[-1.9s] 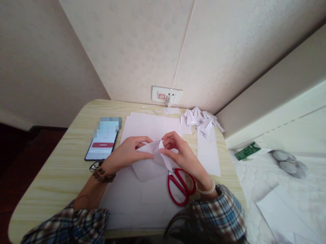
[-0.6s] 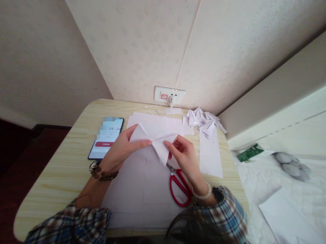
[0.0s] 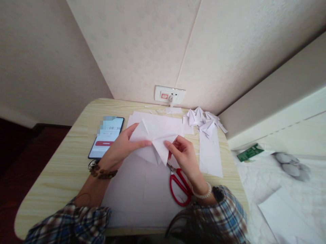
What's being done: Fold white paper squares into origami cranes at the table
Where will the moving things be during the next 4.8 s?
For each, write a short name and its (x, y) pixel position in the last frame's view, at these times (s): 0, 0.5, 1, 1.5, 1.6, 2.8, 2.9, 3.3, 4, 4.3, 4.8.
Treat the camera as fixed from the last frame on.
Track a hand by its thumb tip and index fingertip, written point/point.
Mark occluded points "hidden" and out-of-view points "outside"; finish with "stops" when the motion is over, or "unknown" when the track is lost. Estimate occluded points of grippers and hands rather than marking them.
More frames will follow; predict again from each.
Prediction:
creased white paper square: (153, 142) (153, 142) (152, 143) (153, 145) (153, 145) (167, 132) (166, 132) (159, 137) (159, 139) (158, 142) (160, 138)
left hand: (154, 142)/(150, 128) (155, 143)/(151, 128) (154, 142)/(150, 130) (153, 143)/(150, 130) (154, 143)/(150, 129) (143, 130)/(140, 131) (150, 135)/(149, 135) (157, 139)/(157, 138) (160, 141)/(157, 139) (159, 140)/(157, 140) (158, 139)/(156, 139)
right hand: (164, 142)/(168, 149) (163, 143)/(167, 150) (162, 145)/(165, 145) (166, 142)/(168, 145) (166, 143)/(167, 145) (171, 136)/(170, 137) (170, 136)/(169, 137) (163, 140)/(162, 144) (163, 140)/(164, 147) (163, 141)/(163, 147) (163, 140)/(161, 143)

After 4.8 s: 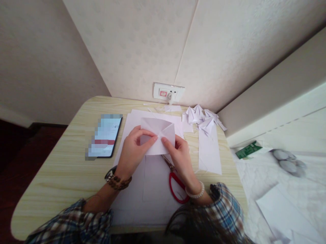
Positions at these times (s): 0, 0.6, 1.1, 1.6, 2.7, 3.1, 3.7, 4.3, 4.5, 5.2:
creased white paper square: (158, 136) (159, 137) (160, 138) (171, 132) (169, 134) (162, 139) (152, 138) (153, 138) (154, 139) (154, 134)
left hand: (157, 137)/(155, 137) (158, 139)/(153, 133) (159, 140)/(153, 134) (158, 140)/(151, 136) (159, 146)/(153, 130) (161, 147)/(158, 142) (156, 139)/(151, 133) (156, 139)/(152, 134) (156, 138)/(152, 134) (153, 134)/(147, 127)
right hand: (162, 138)/(160, 141) (160, 139)/(160, 140) (161, 139)/(162, 141) (173, 133)/(173, 132) (171, 135)/(172, 134) (164, 139)/(164, 140) (157, 142)/(157, 141) (158, 143)/(158, 143) (158, 143)/(159, 142) (167, 135)/(169, 142)

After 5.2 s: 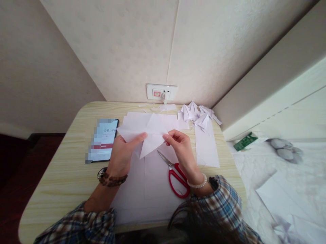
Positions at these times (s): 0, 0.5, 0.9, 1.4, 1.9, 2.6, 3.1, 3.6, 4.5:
creased white paper square: (149, 134) (148, 132) (143, 131) (151, 135) (155, 132) (148, 126) (157, 133) (152, 129) (142, 130)
left hand: (148, 134)/(143, 128) (150, 131)/(144, 123) (145, 131)/(138, 126) (153, 135)/(146, 129) (143, 130)/(140, 128) (152, 136)/(150, 125) (153, 137)/(152, 126) (150, 134)/(146, 126) (150, 133)/(148, 127)
right hand: (163, 134)/(165, 141) (155, 138)/(159, 144) (149, 144)/(152, 151) (163, 134)/(164, 141) (171, 129)/(174, 141) (167, 139)/(162, 125) (163, 135)/(165, 130) (166, 135)/(165, 138) (154, 148)/(151, 133)

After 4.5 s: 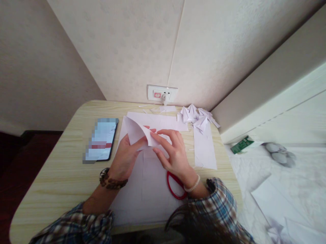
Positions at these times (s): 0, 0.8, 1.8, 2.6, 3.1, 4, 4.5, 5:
creased white paper square: (143, 131) (152, 130) (163, 132) (160, 135) (164, 137) (160, 132) (156, 139) (158, 130)
left hand: (151, 134)/(148, 128) (151, 137)/(145, 130) (149, 136)/(154, 136) (157, 140)/(155, 133) (156, 139)/(159, 135) (157, 137)/(158, 134) (154, 137)/(155, 132) (152, 138)/(156, 130)
right hand: (154, 148)/(151, 134) (159, 138)/(159, 140) (163, 137)/(163, 136) (164, 142)/(165, 136) (159, 141)/(157, 143) (161, 144)/(151, 137) (157, 148)/(146, 140) (159, 147)/(150, 134)

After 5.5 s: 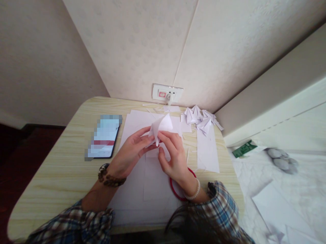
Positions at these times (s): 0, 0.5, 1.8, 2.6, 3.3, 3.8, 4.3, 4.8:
creased white paper square: (161, 127) (164, 129) (167, 130) (171, 134) (170, 137) (168, 136) (160, 132) (155, 130)
left hand: (156, 136)/(157, 128) (157, 134)/(156, 126) (155, 143)/(162, 131) (158, 138)/(163, 129) (158, 138)/(164, 135) (158, 135)/(164, 136) (155, 132)/(160, 133) (151, 131)/(158, 131)
right hand: (161, 148)/(154, 132) (155, 145)/(159, 138) (168, 136)/(165, 140) (162, 141)/(162, 134) (160, 141)/(160, 140) (159, 141)/(161, 141) (155, 142)/(165, 140) (151, 145)/(151, 160)

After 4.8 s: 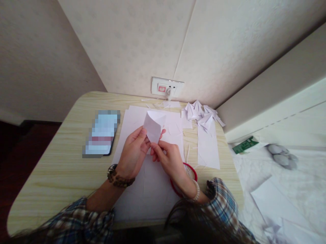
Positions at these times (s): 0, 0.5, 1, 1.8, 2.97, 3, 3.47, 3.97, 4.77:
creased white paper square: (154, 127) (163, 137) (159, 140) (164, 143) (165, 144) (165, 144) (165, 145) (164, 146) (159, 141)
left hand: (150, 127)/(157, 127) (157, 129)/(162, 133) (156, 130)/(166, 130) (155, 130)/(163, 127) (159, 136)/(165, 133) (159, 136)/(165, 134) (160, 135)/(166, 134) (160, 135)/(166, 136) unknown
right hand: (150, 142)/(150, 157) (173, 132)/(170, 123) (171, 140)/(161, 135) (168, 144)/(159, 135) (161, 137)/(162, 137) (161, 137)/(162, 137) (162, 136)/(162, 137) (163, 137)/(162, 139) (162, 144)/(154, 134)

